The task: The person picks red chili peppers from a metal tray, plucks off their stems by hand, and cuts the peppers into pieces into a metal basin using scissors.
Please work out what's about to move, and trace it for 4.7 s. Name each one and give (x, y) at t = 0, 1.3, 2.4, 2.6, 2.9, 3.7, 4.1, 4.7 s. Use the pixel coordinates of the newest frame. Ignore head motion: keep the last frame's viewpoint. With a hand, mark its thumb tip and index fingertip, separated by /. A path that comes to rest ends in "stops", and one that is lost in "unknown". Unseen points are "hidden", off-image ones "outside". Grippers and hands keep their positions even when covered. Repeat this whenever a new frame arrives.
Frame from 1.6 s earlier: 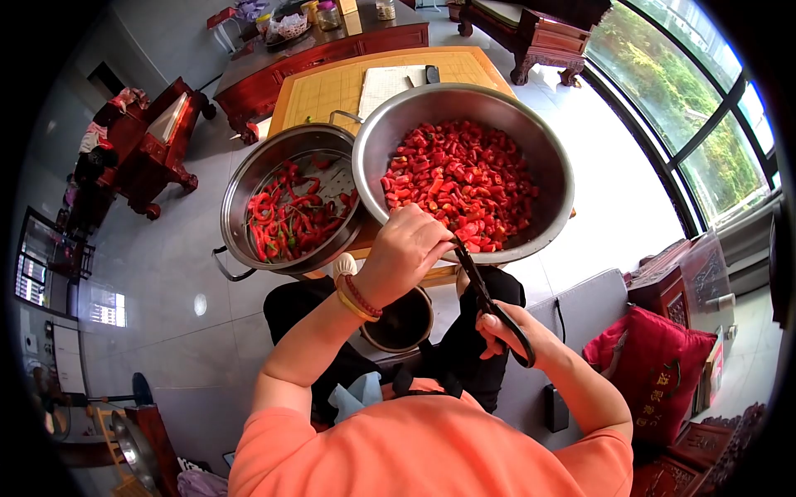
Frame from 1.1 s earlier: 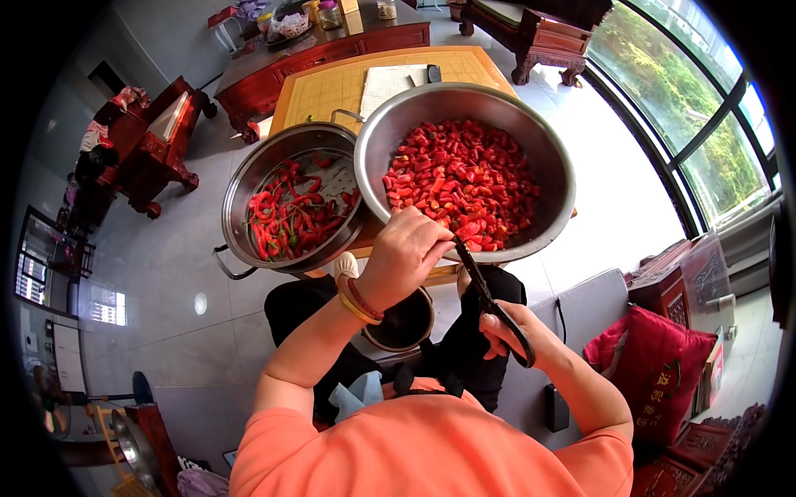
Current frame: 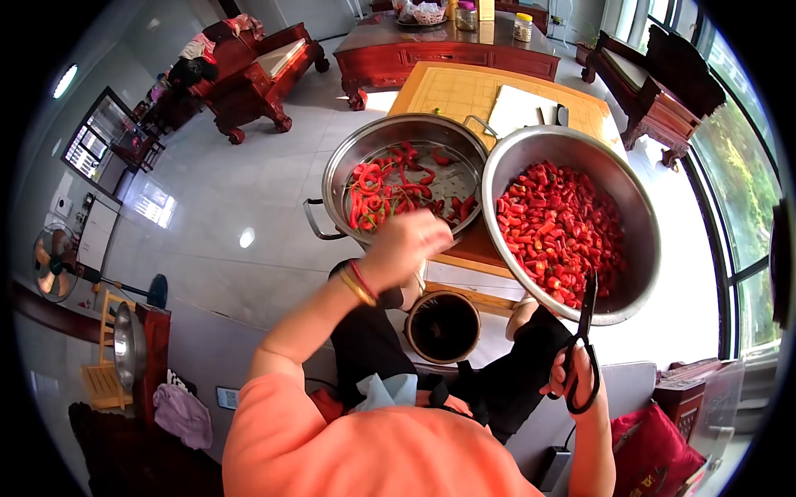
red chili pepper: hidden hidden (588, 279) (583, 293) (574, 275) (579, 293) (574, 267) (580, 284)
left hand: (445, 241)/(443, 238) (410, 175)/(409, 166) (568, 276)/(572, 271) (571, 285)/(571, 280) (562, 262)/(562, 259) (572, 280)/(572, 278) (570, 255)/(567, 252) (575, 276)/(575, 271)
right hand: (582, 344)/(559, 360) (579, 364)/(559, 375) (552, 368)/(562, 366) (556, 362)/(566, 367) (570, 356)/(562, 370) (582, 358)/(559, 384) (577, 359)/(545, 375) (577, 347)/(552, 370)

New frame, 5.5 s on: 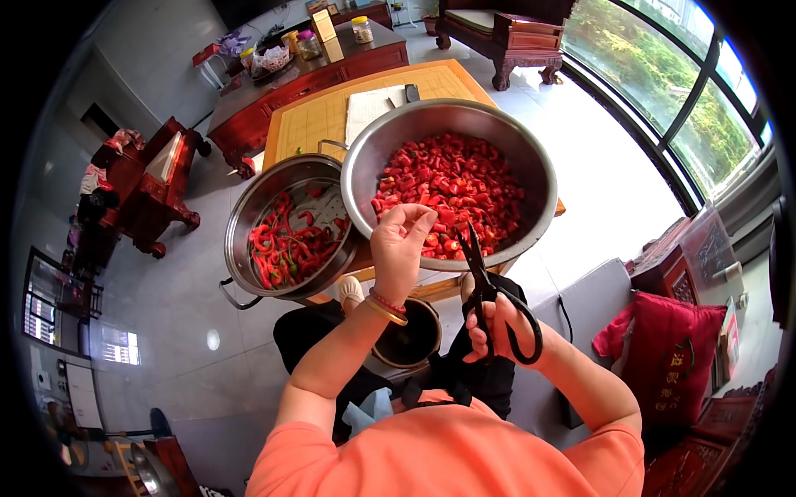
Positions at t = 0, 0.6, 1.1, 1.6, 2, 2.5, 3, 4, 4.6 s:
black scissors: (489, 292) (486, 291) (480, 290) (484, 291) (483, 291) (503, 278) (500, 271) (495, 289) (518, 256)
red chili pepper: (444, 217) (441, 223) (453, 233) (454, 232) (451, 233) hidden hidden hidden hidden
red chili pepper: hidden hidden hidden hidden hidden hidden hidden (349, 183) (438, 198)
left hand: (434, 215)/(430, 218) (433, 217)/(426, 218) (446, 229)/(439, 228) (448, 231)/(440, 230) (445, 231)/(439, 229) (409, 309)/(409, 300) (272, 232)/(271, 231) (354, 193)/(349, 184) (437, 193)/(436, 193)
right hand: (493, 292)/(471, 326) (492, 290)/(472, 324) (482, 292)/(464, 320) (478, 298)/(474, 319) (480, 295)/(475, 321) (506, 276)/(490, 307) (513, 268)/(490, 300) (482, 314)/(497, 296) (512, 284)/(539, 252)

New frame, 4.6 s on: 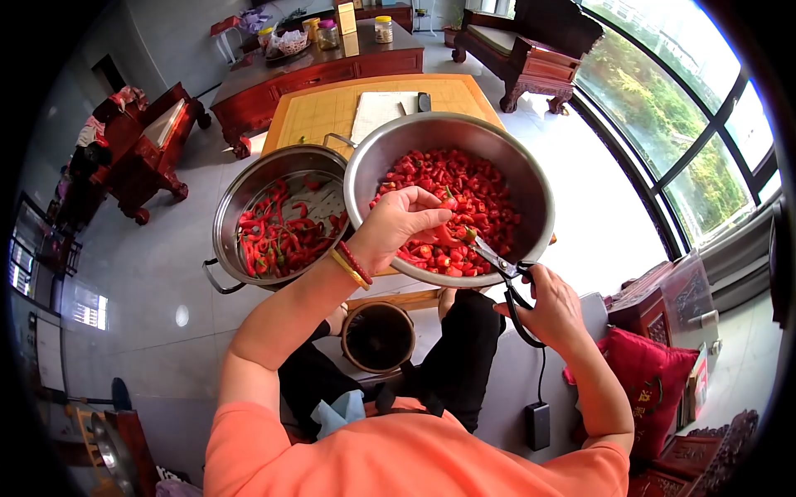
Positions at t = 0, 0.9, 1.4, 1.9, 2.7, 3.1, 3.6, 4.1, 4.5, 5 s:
black scissors: (510, 281) (514, 290) (509, 292) (507, 297) (506, 306) (508, 296) (492, 303) stops
red chili pepper: (445, 214) (432, 213) (440, 225) (450, 231) (469, 251) (461, 236) (465, 241) (463, 240) (460, 243) (462, 250)
left hand: (446, 209)/(443, 208) (440, 223)/(435, 214) (450, 234)/(442, 226) (452, 234)/(451, 228) (456, 247)/(456, 242) (447, 237)/(448, 230) (460, 241)/(455, 227) (462, 243)/(458, 230) (458, 245)/(455, 232) (448, 259)/(459, 249)
right hand: (501, 306)/(530, 280) (492, 318)/(522, 302) (500, 302)/(507, 323) (492, 306)/(501, 319) (490, 322)/(497, 317) (503, 304)/(498, 330) (490, 317)/(477, 332) (490, 317)/(480, 333) (493, 312)/(491, 339) (491, 314)/(488, 340)

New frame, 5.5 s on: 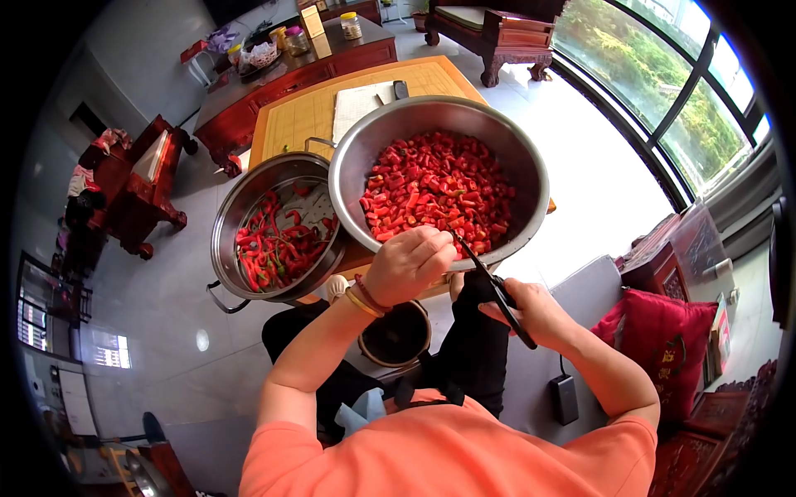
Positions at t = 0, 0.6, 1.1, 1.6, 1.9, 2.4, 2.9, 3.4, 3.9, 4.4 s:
black scissors: (496, 288) (509, 274) (507, 272) (515, 274) (509, 274) (483, 282) (497, 278) (497, 284) (495, 291) (496, 281)
red chili pepper: hidden hidden hidden hidden (246, 233) (372, 198) (438, 225) (454, 236) (444, 214) (457, 227)
left hand: (443, 256)/(452, 247) (378, 319)/(380, 312) (227, 227)/(229, 229) (243, 227)/(243, 230) (231, 224)/(226, 219) (349, 190)/(346, 179) (428, 218)/(417, 203) (459, 240)/(453, 222) (436, 216)/(421, 204) (448, 235)/(444, 221)
right hand: (481, 307)/(504, 307) (503, 291)/(505, 302) (505, 287)/(503, 302) (513, 290)/(512, 303) (505, 292)/(504, 302) (476, 306)/(474, 304) (491, 289)/(496, 313) (485, 295)/(489, 306) (484, 305)/(489, 316) (488, 287)/(486, 311)

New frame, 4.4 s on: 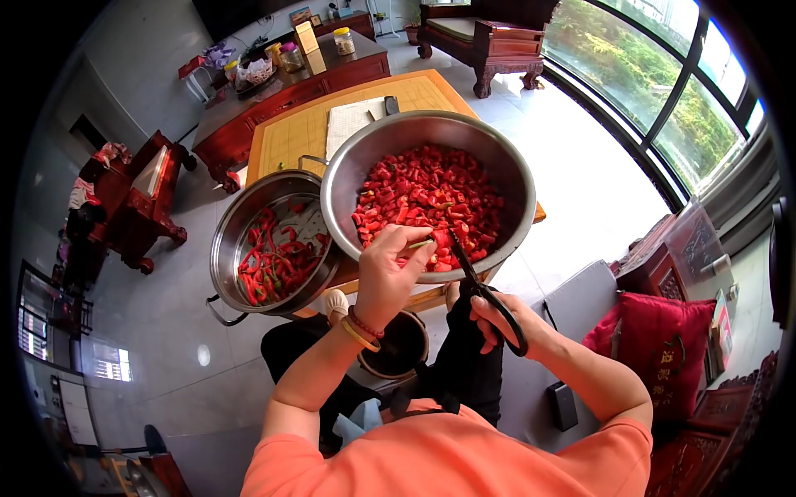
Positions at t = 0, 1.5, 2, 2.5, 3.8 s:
black scissors: (481, 290) (483, 293) (483, 291) (471, 299) (507, 269)
right hand: (473, 296)/(473, 319) (477, 301)/(477, 324) (481, 295)/(476, 325) (471, 308)/(461, 332) (511, 265)/(494, 295)

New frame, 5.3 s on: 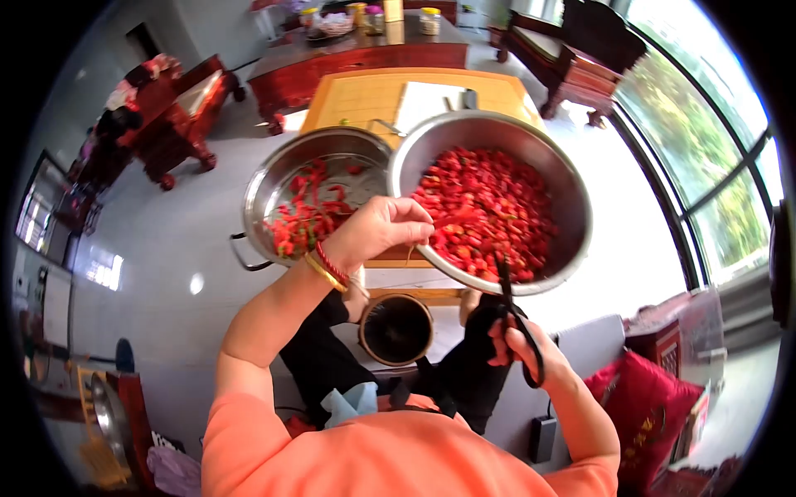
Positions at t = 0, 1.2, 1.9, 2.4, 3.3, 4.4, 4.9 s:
black scissors: (511, 316) (528, 314) (519, 324) (518, 325) (512, 323) (532, 319) (541, 321)
red chili pepper: (455, 219) (496, 249) (495, 248) (499, 263) (495, 266) hidden hidden
left hand: (429, 228)/(433, 227) (466, 265)/(463, 263) (471, 260)/(466, 257) (479, 270)/(472, 268) (485, 270)/(480, 269) (322, 196)/(324, 195) (298, 194)/(286, 192)
right hand: (506, 330)/(494, 335) (525, 318)/(506, 336) (511, 335)/(504, 345) (502, 339)/(507, 339) (503, 338)/(502, 346) (528, 325)/(520, 342) (539, 329)/(529, 345)

